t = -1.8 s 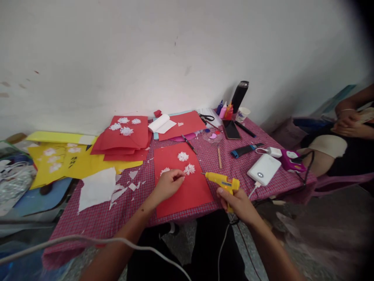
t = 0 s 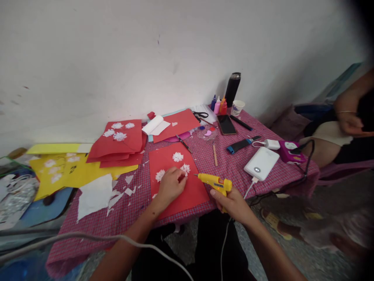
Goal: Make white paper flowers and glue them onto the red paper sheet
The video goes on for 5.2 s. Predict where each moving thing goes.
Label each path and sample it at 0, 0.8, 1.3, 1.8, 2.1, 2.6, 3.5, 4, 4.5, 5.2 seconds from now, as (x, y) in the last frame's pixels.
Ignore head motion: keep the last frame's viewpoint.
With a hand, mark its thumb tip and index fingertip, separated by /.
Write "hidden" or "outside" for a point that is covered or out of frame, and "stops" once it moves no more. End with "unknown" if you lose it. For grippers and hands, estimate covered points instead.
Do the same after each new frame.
left hand: (185, 178)/(185, 178) (185, 174)/(185, 178) (184, 179)/(182, 179) (184, 180)/(186, 179) (183, 180)/(186, 180) (176, 178)/(186, 167) (188, 185)/(190, 169) (150, 168)/(154, 163) (137, 168)/(143, 166) (139, 168)/(143, 165)
right hand: (211, 191)/(215, 202) (211, 191)/(213, 199) (211, 191)/(214, 201) (210, 191)/(215, 202) (210, 191)/(214, 201) (210, 190)/(217, 204) (210, 190)/(217, 203) (211, 189)/(215, 200) (211, 187)/(213, 194) (207, 188)/(210, 194)

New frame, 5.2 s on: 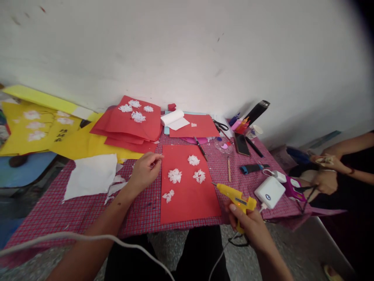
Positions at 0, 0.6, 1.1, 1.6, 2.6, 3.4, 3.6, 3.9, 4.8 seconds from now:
yellow hot glue gun: (239, 199) (230, 196) (231, 197) (231, 197) (240, 189) (217, 165) stops
small white paper petal: hidden hidden (166, 196) (166, 195) (201, 162) (197, 164) stops
left hand: (159, 160)/(163, 158) (164, 182)/(168, 182) (165, 198)/(163, 200) (164, 196)/(162, 200) (200, 163)/(201, 161) (196, 164)/(198, 163) (196, 165)/(199, 165) stops
right hand: (230, 204)/(227, 209) (223, 201)/(219, 205) (224, 202)/(219, 203) (224, 203)/(219, 206) (234, 193)/(229, 203) (213, 170)/(226, 181) stops

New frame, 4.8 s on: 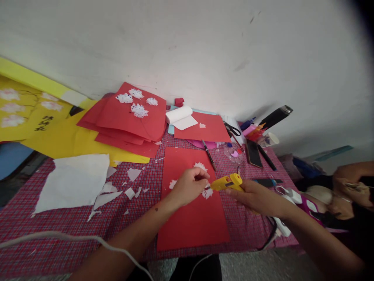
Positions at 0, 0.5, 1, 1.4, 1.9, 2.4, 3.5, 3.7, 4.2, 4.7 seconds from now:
yellow hot glue gun: (230, 183) (233, 184) (228, 184) (239, 187) (250, 204) (251, 208) stops
left hand: (207, 181)/(210, 180) (207, 181)/(212, 180) (207, 182)/(212, 179) (208, 181)/(212, 180) (207, 183)/(210, 180) (210, 183)/(210, 183) (208, 187)/(209, 192) (209, 186)/(208, 192) (201, 185)/(212, 183) (201, 191)/(209, 194)
right hand: (226, 191)/(239, 202) (229, 193)/(241, 204) (224, 193)/(236, 204) (235, 198)/(243, 208) (246, 210)/(236, 209) (246, 212)/(236, 209) (249, 214)/(238, 211) (248, 214)/(237, 210) stops

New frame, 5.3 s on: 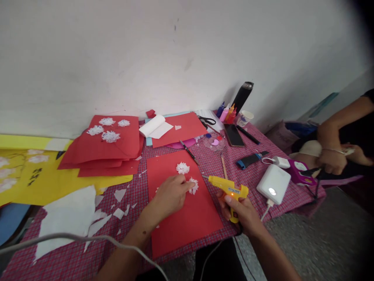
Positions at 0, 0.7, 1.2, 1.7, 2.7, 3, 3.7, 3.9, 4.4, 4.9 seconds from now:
yellow hot glue gun: (231, 189) (232, 189) (232, 189) (232, 189) (231, 192) (232, 192) (222, 185) (220, 183) (218, 187) (215, 185)
small white paper petal: hidden hidden hidden hidden (150, 221) (162, 208) (189, 181) (189, 179) (190, 179) (193, 181)
left hand: (183, 190)/(194, 186) (182, 189)/(193, 187) (182, 190)/(190, 188) (182, 189)/(189, 189) (149, 224)/(151, 224) unknown
right hand: (225, 196)/(219, 196) (225, 196)/(219, 196) (226, 196)/(220, 196) (226, 196)/(219, 196) (224, 198)/(219, 197) (224, 200)/(219, 199) (218, 191)/(221, 204) (215, 190)/(219, 201) (214, 193)/(219, 203) (211, 193)/(215, 202)

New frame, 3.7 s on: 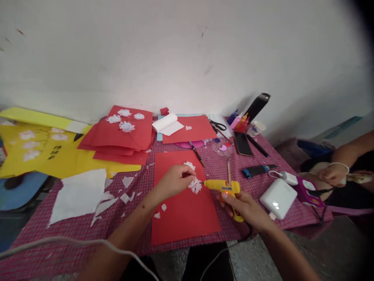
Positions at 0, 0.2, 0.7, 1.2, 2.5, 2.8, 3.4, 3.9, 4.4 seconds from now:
yellow hot glue gun: (227, 188) (224, 186) (222, 189) (219, 187) (218, 191) (223, 191) (221, 195) (221, 196) (226, 196)
left hand: (192, 178)/(195, 180) (194, 176)/(196, 177) (192, 178)/(197, 176) (194, 179)/(198, 181) (193, 180)/(197, 182) (194, 179)/(197, 182) (198, 181)/(200, 184) stops
right hand: (222, 193)/(222, 206) (219, 191)/(221, 204) (217, 195)/(221, 205) (215, 193)/(217, 203) (214, 198)/(213, 204) (218, 198)/(211, 195) (216, 202)/(210, 200) (217, 203)/(210, 200) (221, 203)/(213, 196)

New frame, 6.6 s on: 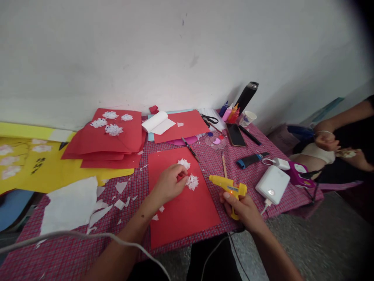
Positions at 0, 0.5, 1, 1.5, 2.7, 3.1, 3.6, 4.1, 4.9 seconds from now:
yellow hot glue gun: (231, 187) (232, 190) (224, 202) (220, 201) (217, 200) (213, 200) (215, 201) (217, 199) (215, 196)
small white paper petal: (155, 218) (155, 218) (155, 218) (155, 218) (189, 181) stops
left hand: (188, 178)/(187, 178) (181, 176)/(182, 179) (180, 174)/(185, 170) (147, 212)/(153, 209) (187, 184)/(191, 186) (189, 183)/(193, 185) (187, 182)/(191, 184) stops
right hand: (224, 193)/(223, 203) (224, 195)/(222, 202) (217, 210)/(217, 218) (213, 210)/(217, 222) (211, 211)/(213, 219) (208, 210)/(207, 209) (209, 211)/(210, 214) (211, 208)/(211, 210) (208, 206)/(208, 207)

